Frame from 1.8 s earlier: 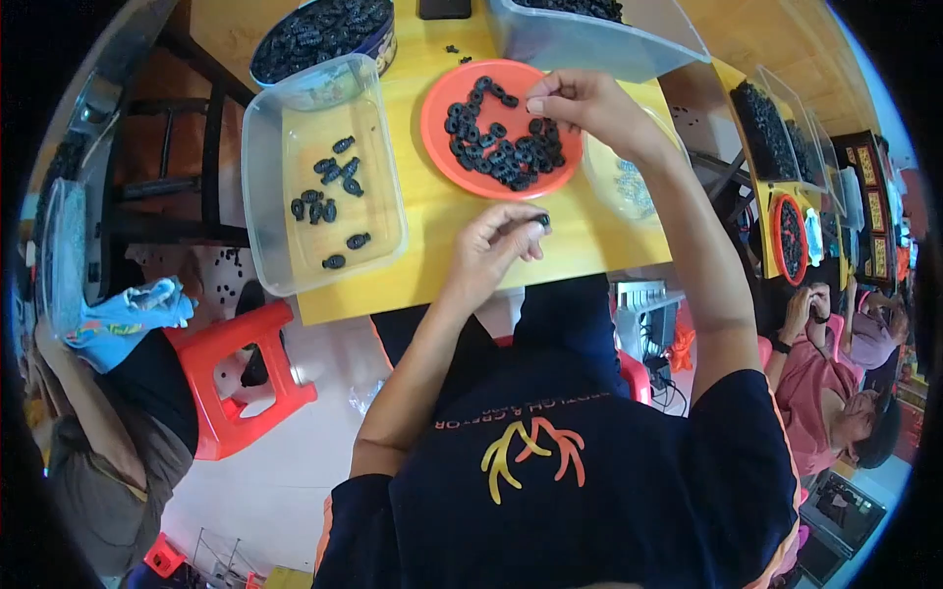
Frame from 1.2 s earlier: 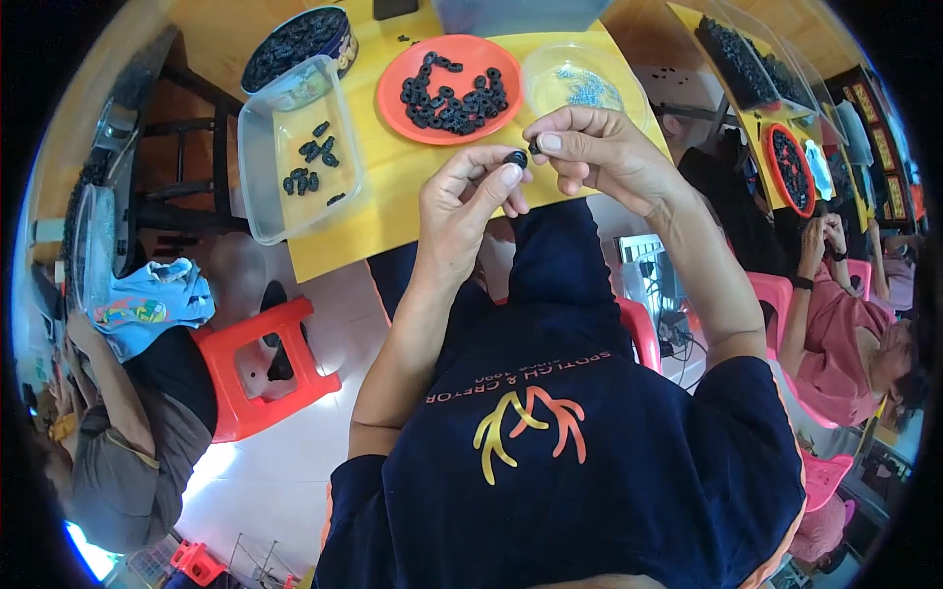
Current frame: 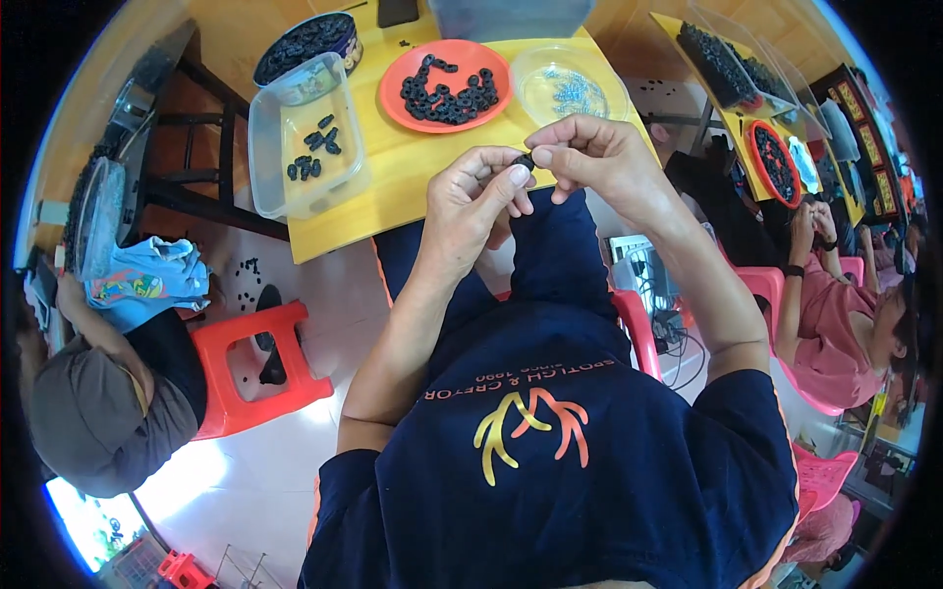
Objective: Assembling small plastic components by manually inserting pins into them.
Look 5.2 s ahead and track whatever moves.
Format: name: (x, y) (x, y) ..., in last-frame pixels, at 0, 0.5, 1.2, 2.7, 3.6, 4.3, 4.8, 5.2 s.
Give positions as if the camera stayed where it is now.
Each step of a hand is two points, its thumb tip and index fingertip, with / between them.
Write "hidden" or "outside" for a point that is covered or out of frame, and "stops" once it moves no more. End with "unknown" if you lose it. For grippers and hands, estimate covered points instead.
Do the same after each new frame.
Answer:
black plastic oval housing: (523, 162) (528, 151) (525, 166) (503, 154) (508, 154) (507, 150) (504, 151) (497, 153)
small black plastic plunger: (532, 156) (538, 141) (535, 160) (512, 146) (517, 149) (516, 143) (514, 145) (505, 147)
left hand: (520, 168)/(523, 159) (527, 158)/(529, 149) (522, 173)/(527, 167) (502, 157)/(507, 155) (509, 159)/(512, 155) (506, 155)/(509, 152) (502, 157)/(505, 153) (498, 157)/(501, 153)
right hand: (542, 152)/(530, 146) (547, 144)/(543, 143) (540, 157)/(545, 161) (516, 150)/(527, 153) (529, 148)/(523, 141) (527, 142)/(517, 138) (520, 145)/(519, 143) (514, 148)/(516, 144)

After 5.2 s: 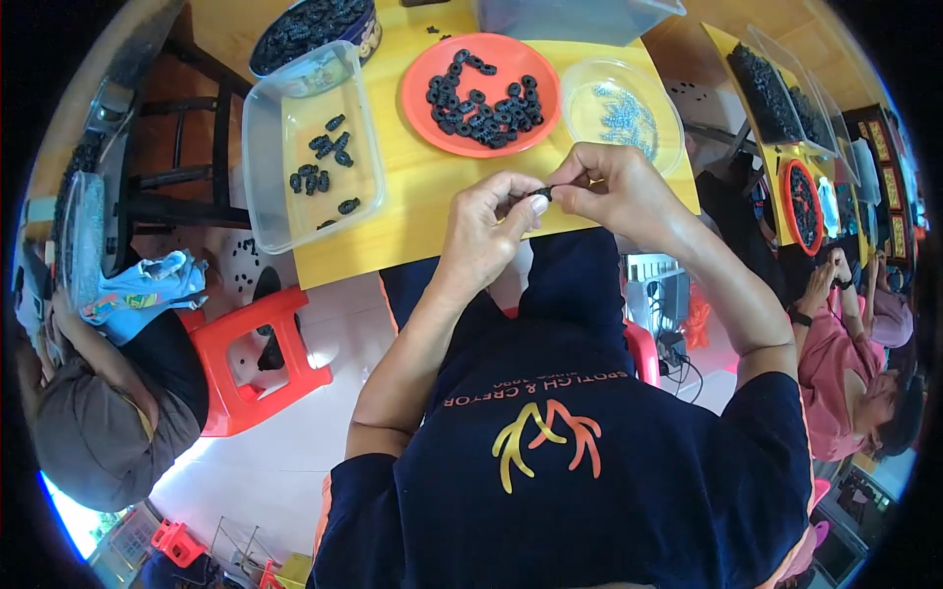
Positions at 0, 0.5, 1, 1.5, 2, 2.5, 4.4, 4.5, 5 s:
black plastic oval housing: (539, 194) (541, 194) (545, 199) (561, 202) (390, 135) hidden hidden hidden hidden
small black plastic plunger: (550, 188) (550, 190) (560, 195) (576, 199) (403, 128) hidden hidden hidden hidden
left hand: (540, 200)/(543, 194) (536, 203)/(538, 192) (548, 211)/(548, 189) (563, 214)/(563, 181) (404, 151)/(392, 120) (453, 184)/(450, 155) (504, 169)/(500, 156) (500, 175)/(498, 163) (485, 169)/(479, 150)
right hand: (560, 192)/(562, 186) (561, 187)/(553, 187) (572, 182)/(547, 197) (589, 190)/(551, 194) (564, 148)/(532, 157) (500, 67)/(506, 61) (617, 118)/(609, 113) (647, 99)/(640, 95) (662, 75)/(660, 66)

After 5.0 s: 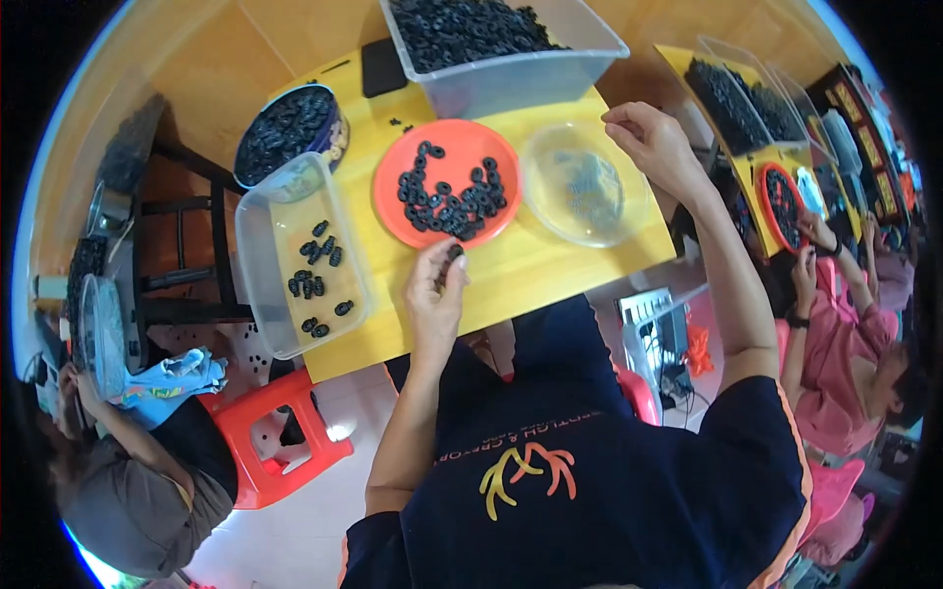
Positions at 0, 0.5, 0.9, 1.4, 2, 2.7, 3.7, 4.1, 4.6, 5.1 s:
orange plastic plate: (448, 184) (448, 184) (448, 184) (456, 189) (462, 193) (495, 188) outside outside outside (492, 8)
round clear dish of metal pins: (581, 184) (589, 200) stops
left hand: (462, 259)/(454, 241) (450, 243)/(434, 222) (451, 252)/(430, 232) (440, 248)/(428, 233) (432, 232)/(412, 216) (454, 249)/(427, 215) (407, 56)/(399, 45) (408, 42)/(391, 25) (412, 48)/(392, 30) (417, 52)/(396, 32)
right hand: (615, 130)/(613, 119) (639, 189)/(640, 172) (640, 196)/(641, 181) (645, 197)/(644, 176) (647, 195)/(645, 177) (653, 165)/(652, 148) (656, 3)/(652, 4) outside outside outside

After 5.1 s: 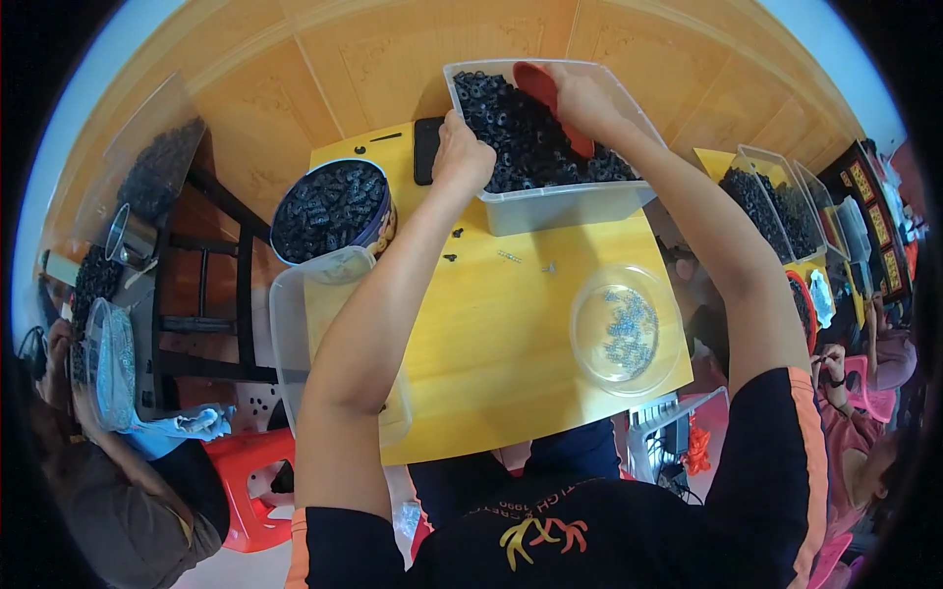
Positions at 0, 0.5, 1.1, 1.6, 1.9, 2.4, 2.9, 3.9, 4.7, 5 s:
orange plastic plate: (548, 100) (576, 112) (571, 150) (576, 157) (578, 152) (572, 143) (564, 116) (554, 103) (555, 264) (535, 346)
large clear bin of black parts: (551, 147) (558, 147) (550, 147) (554, 147) (549, 150) (553, 149) (553, 155) (548, 156) (578, 224) (578, 224)
left hand: (474, 145)/(454, 116) (476, 143)/(459, 116) (471, 148)/(449, 119) (474, 137)/(454, 112) (475, 135)/(452, 116) (475, 130)/(452, 113) (473, 127)/(451, 112) (473, 126)/(449, 113) (460, 253)/(499, 225) (441, 349)/(475, 321)
right hand: (558, 91)/(548, 74) (593, 88)/(585, 80) (548, 135)/(550, 141) (549, 137)/(559, 151) (568, 126)/(571, 139) (582, 115)/(575, 123) (583, 76)/(567, 90) (597, 67)/(577, 69) (614, 191)/(580, 204) (599, 265)/(576, 273)

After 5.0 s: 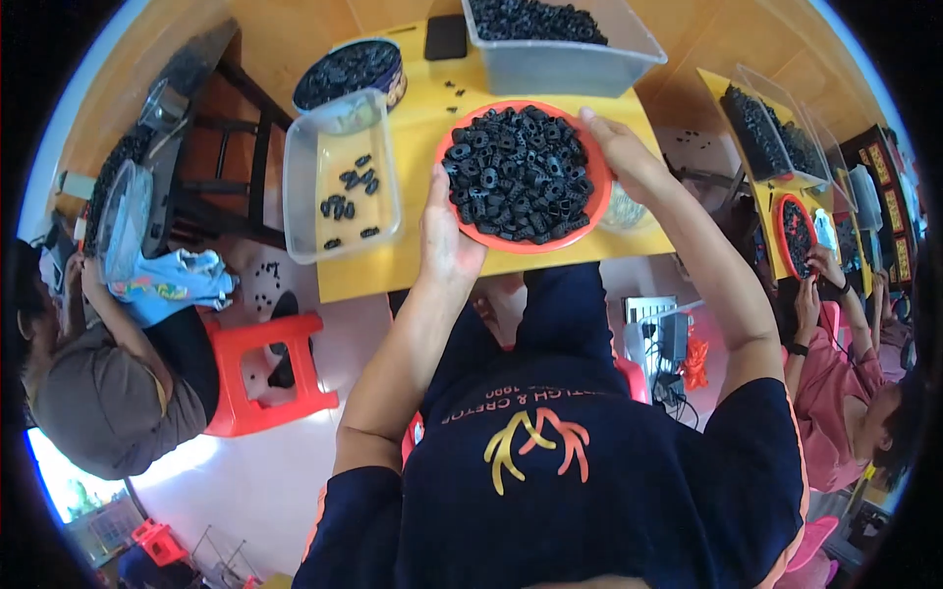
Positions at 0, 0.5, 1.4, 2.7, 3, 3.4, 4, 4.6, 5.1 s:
orange plastic plate: (523, 177) (513, 177) (495, 177) (498, 177) (497, 179) (493, 174) (490, 166) stops
round clear dish of metal pins: (623, 206) (612, 176) (617, 153) stops
right hand: (582, 109)/(564, 124) (607, 234)/(610, 222) (617, 203)/(615, 189) (582, 252)/(583, 244) (556, 227)/(560, 216) (557, 194)/(558, 181) (562, 187)/(566, 157) (513, 194)/(508, 172) (498, 147)/(494, 139)

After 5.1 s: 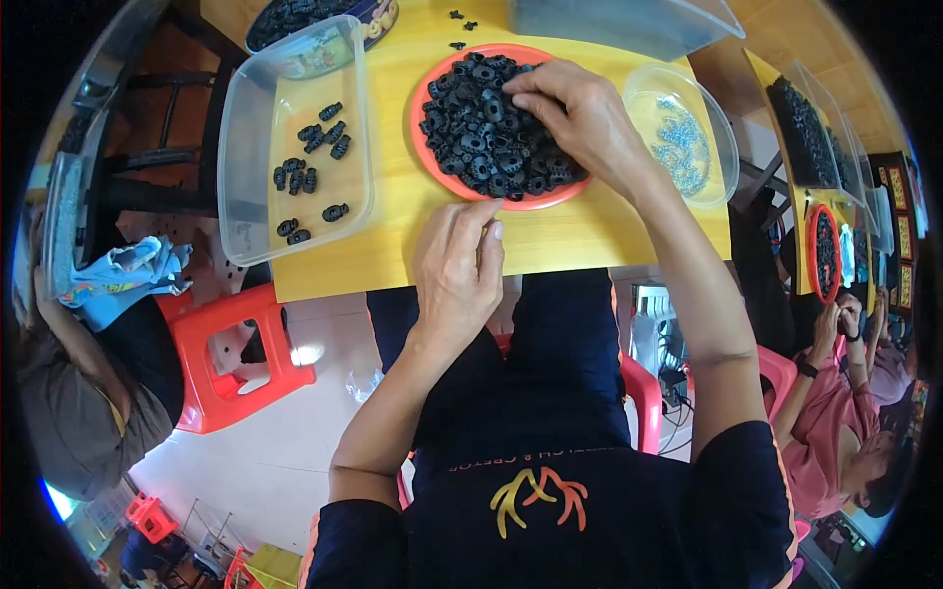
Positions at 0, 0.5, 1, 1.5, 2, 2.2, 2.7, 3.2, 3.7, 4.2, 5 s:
black plastic oval housing: hidden hidden hidden (534, 186) (580, 241) (596, 252) (601, 245) (596, 248) stops
left hand: (494, 227)/(495, 208) (493, 227)/(496, 205) (494, 226)/(497, 204) (530, 207)/(518, 170) (576, 252)/(574, 233) (590, 263)/(592, 243) (596, 254)/(597, 238) (586, 259)/(590, 242) (589, 258)/(593, 241) (583, 256)/(591, 236) (582, 252)/(589, 234)
right hand: (526, 98)/(521, 86) (516, 140)/(506, 124) (487, 136)/(474, 121) (557, 190)/(539, 168) (605, 250)/(609, 239) (653, 214)/(661, 203) (687, 190)/(690, 181) (666, 131)/(664, 125) (671, 127)/(666, 121) (675, 133)/(670, 124) (649, 127)/(653, 124)

